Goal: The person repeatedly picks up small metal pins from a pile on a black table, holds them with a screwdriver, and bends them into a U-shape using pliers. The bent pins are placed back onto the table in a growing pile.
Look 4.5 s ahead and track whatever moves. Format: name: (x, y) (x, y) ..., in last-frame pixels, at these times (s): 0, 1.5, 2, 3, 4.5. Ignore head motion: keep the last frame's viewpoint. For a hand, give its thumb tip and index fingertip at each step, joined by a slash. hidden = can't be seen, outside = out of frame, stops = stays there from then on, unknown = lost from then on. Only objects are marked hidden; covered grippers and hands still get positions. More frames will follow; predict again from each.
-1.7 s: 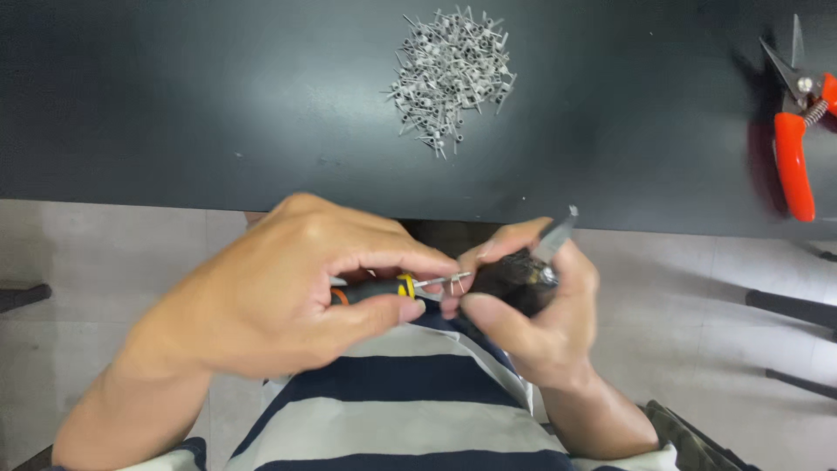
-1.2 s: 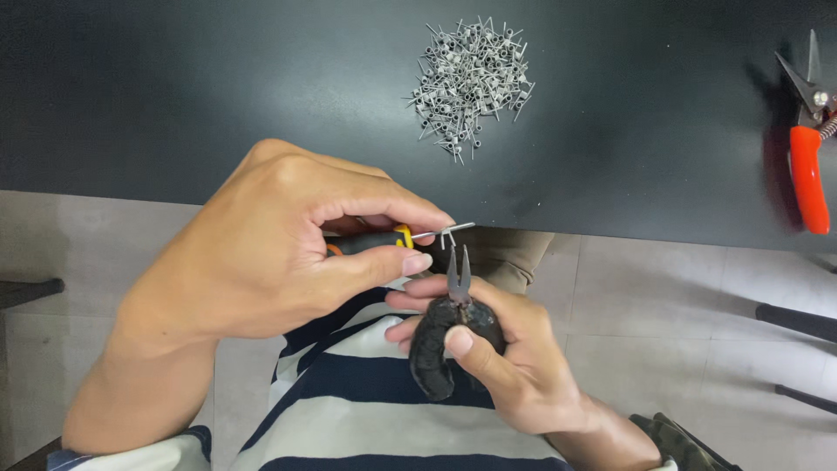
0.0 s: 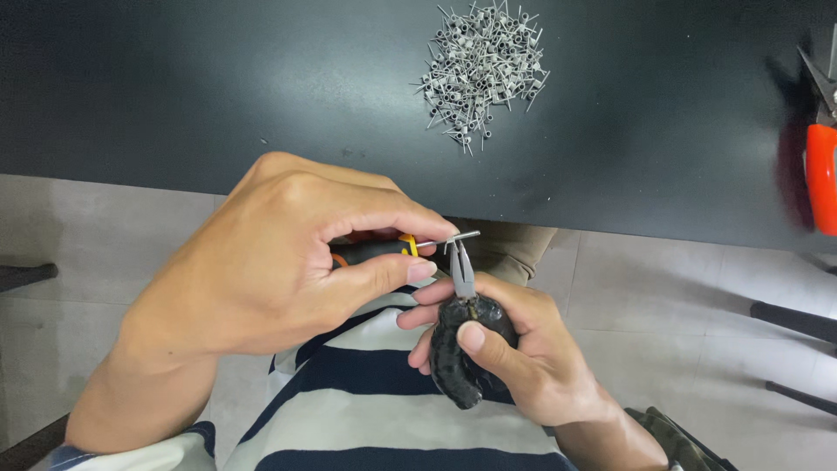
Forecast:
screwdriver with black and yellow handle: (400, 246) (409, 261) (436, 282) (279, 135) (374, 179)
pliers with black taped handles: (468, 327) (515, 327) (553, 283) (642, 251) (701, 144)
small coiled metal pin: (452, 243) (463, 258) (489, 284) (345, 124) hidden
left hand: (427, 255)/(443, 238) (440, 278)/(459, 252) (465, 304)/(489, 275) (315, 154)/(346, 120) (391, 190)/(413, 152)
right hand: (463, 328)/(426, 299) (498, 339)/(457, 308) (485, 290)/(517, 267) (627, 254)/(612, 221) (472, 155)/(472, 139)

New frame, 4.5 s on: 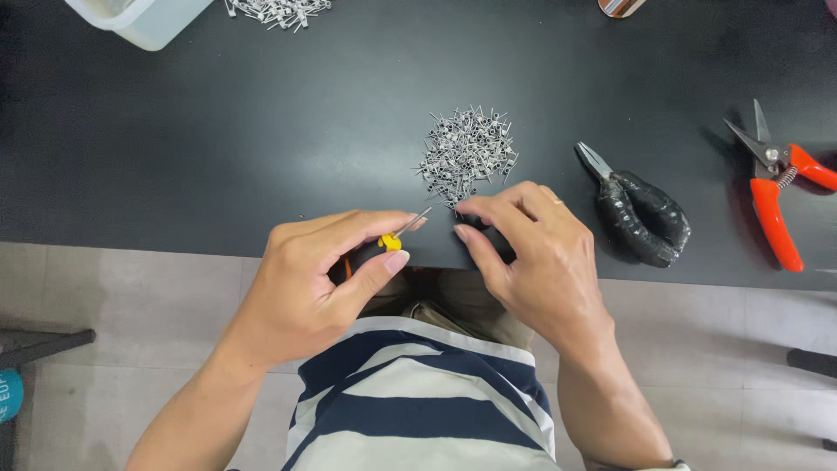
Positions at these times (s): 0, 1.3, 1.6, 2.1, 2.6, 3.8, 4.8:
screwdriver with black and yellow handle: (386, 245) (447, 327) (453, 332) (433, 269) (431, 268) (431, 291) (443, 276)
pliers with black taped handles: (633, 207) (633, 207) (633, 207) (606, 248) (527, 286) (546, 299) (547, 310)
small coiled metal pin: hidden (492, 316) (489, 327) (468, 243) (464, 234) (476, 269) (472, 256)
left hand: (399, 252)/(414, 223) (467, 340)/(488, 325) (468, 352)/(508, 327) (448, 275)/(476, 229) (444, 275)/(466, 216) (439, 287)/(461, 247) (446, 281)/(460, 246)
right hand: (462, 222)/(461, 210) (493, 322)/(496, 316) (507, 335)/(522, 300) (589, 239)/(608, 196) (520, 270)/(518, 234) (543, 277)/(526, 248) (533, 302)/(523, 273)

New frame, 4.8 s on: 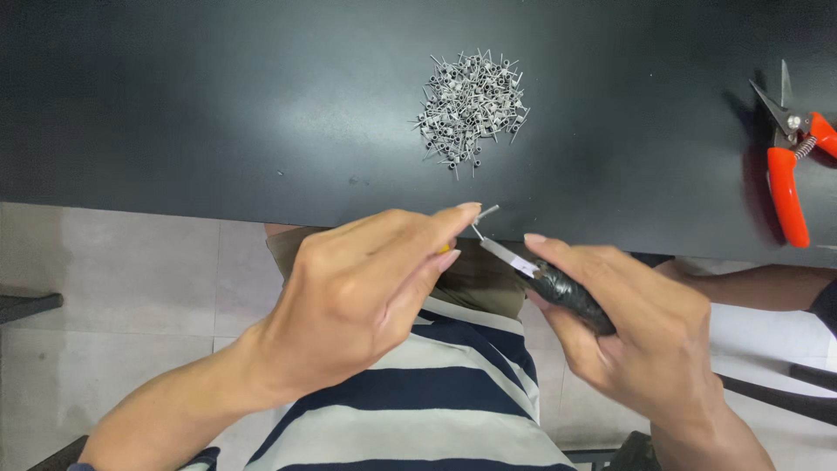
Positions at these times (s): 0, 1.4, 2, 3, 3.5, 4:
screwdriver with black and yellow handle: (445, 246) (423, 260) (408, 262) (394, 284) (442, 376) (448, 373)
pliers with black taped handles: (556, 285) (562, 277) (563, 285) (588, 310) (577, 358) (568, 357)
small coiled metal pin: (476, 224) (462, 237) (459, 247) (441, 283) (444, 385) (447, 379)
left hand: (447, 251)/(466, 212) (450, 266)/(466, 245) (448, 251)/(451, 253) (433, 276)/(434, 263) (448, 367)/(442, 354) (440, 348)/(447, 353)
right hand: (539, 276)/(531, 245) (558, 260)/(535, 231) (554, 269)/(538, 238) (586, 325)/(554, 247) (531, 333)/(505, 318) (555, 325)/(504, 312)

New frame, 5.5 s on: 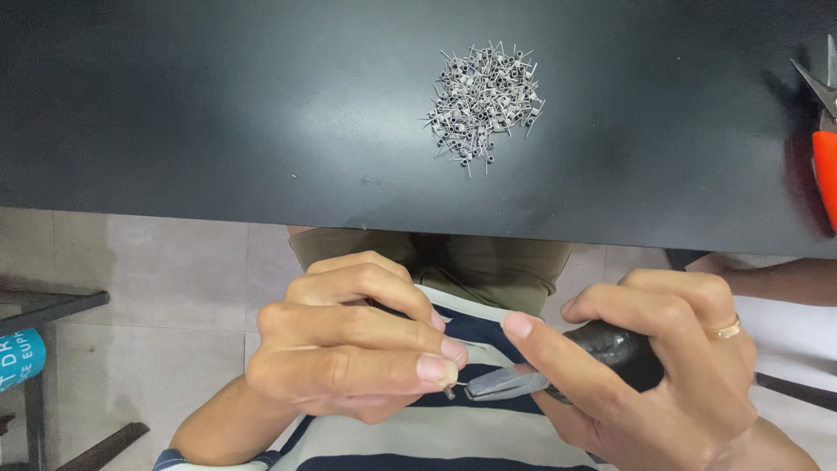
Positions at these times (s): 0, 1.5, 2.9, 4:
screwdriver with black and yellow handle: (446, 387) (449, 374) (448, 370) (444, 291)
pliers with black taped handles: (582, 364) (569, 348) (575, 348) (553, 284)
small coiled metal pin: (452, 387) (452, 374) (454, 369) (499, 291)
left hand: (444, 355)/(442, 364) (446, 358)/(446, 354) (445, 352)/(449, 352) (458, 299)/(503, 284)
right hand: (541, 330)/(512, 321) (537, 310)/(499, 310) (543, 325)/(509, 304) (497, 302)/(531, 271)

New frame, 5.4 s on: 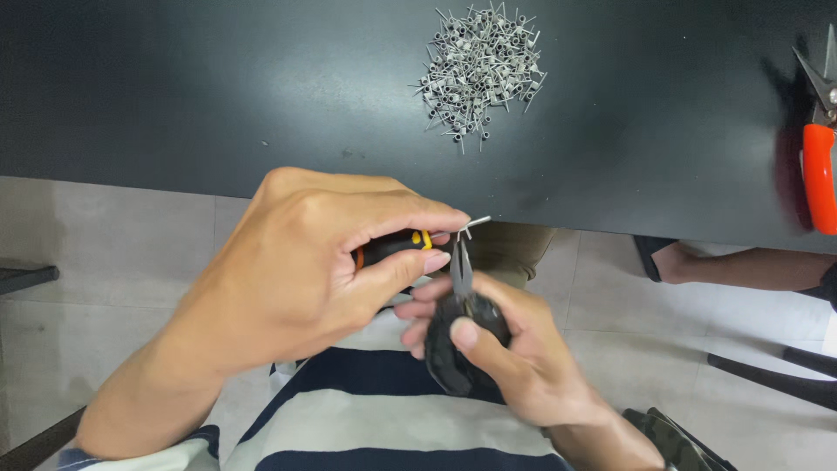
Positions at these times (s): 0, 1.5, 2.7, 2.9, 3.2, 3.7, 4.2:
screwdriver with black and yellow handle: (415, 241) (422, 265) (431, 276) (423, 276) (325, 180) (247, 114) (183, 11)
pliers with black taped handles: (466, 324) (517, 285) (536, 279) (533, 281) (555, 271) (557, 278) (690, 230)
small coiled metal pin: (466, 230) (472, 269) (479, 282) (471, 281) (378, 181) (345, 138) hidden
left hand: (427, 232)/(457, 218) (450, 284)/(473, 263) (446, 297)/(490, 281) (441, 294)/(478, 280) (353, 211)/(388, 184) (279, 137)/(295, 123) (244, 36)/outside
right hand: (461, 318)/(432, 299) (513, 288)/(479, 269) (509, 294)/(506, 264) (463, 284)/(491, 269) (559, 277)/(525, 250) (551, 290)/(528, 256) (761, 227)/(663, 190)

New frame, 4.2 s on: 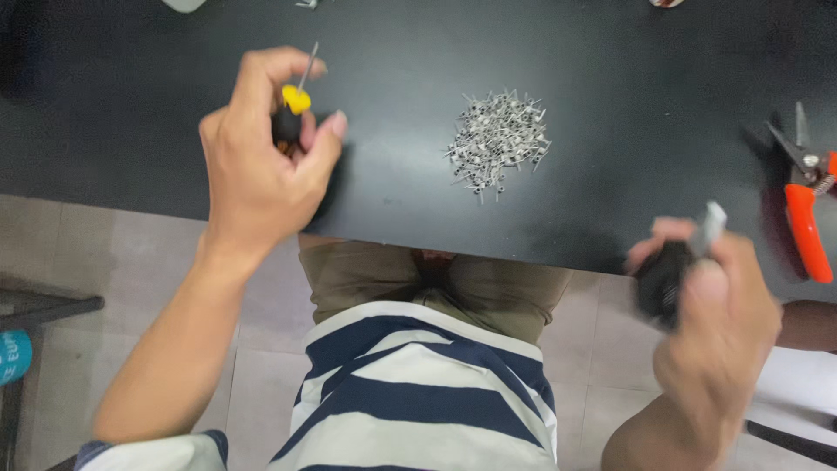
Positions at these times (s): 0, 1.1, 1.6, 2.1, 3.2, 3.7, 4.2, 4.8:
screwdriver with black and yellow handle: (294, 105) (497, 312) (506, 328) (494, 321) (477, 252) (470, 250) (475, 249) (476, 246)
pliers with black taped handles: (676, 271) (693, 207) (693, 207) (693, 207) (563, 279) (566, 287) (580, 297) (578, 287)
small coiled metal pin: hidden (555, 303) (570, 314) (540, 317) (513, 220) (507, 226) stops
left hand: (330, 119)/(313, 76) (512, 326)/(530, 305) (522, 340)/(543, 320) (511, 338)/(543, 315) (493, 267)/(520, 209) (483, 261)/(511, 203) (484, 259)/(511, 218) (481, 253)/(503, 219)
right hand: (731, 268)/(656, 240) (571, 293)/(589, 290) (562, 325)/(571, 319) (566, 329)/(584, 301) (560, 262)/(565, 220) (549, 270)/(561, 229) (568, 287)/(570, 246) (562, 283)/(559, 240)

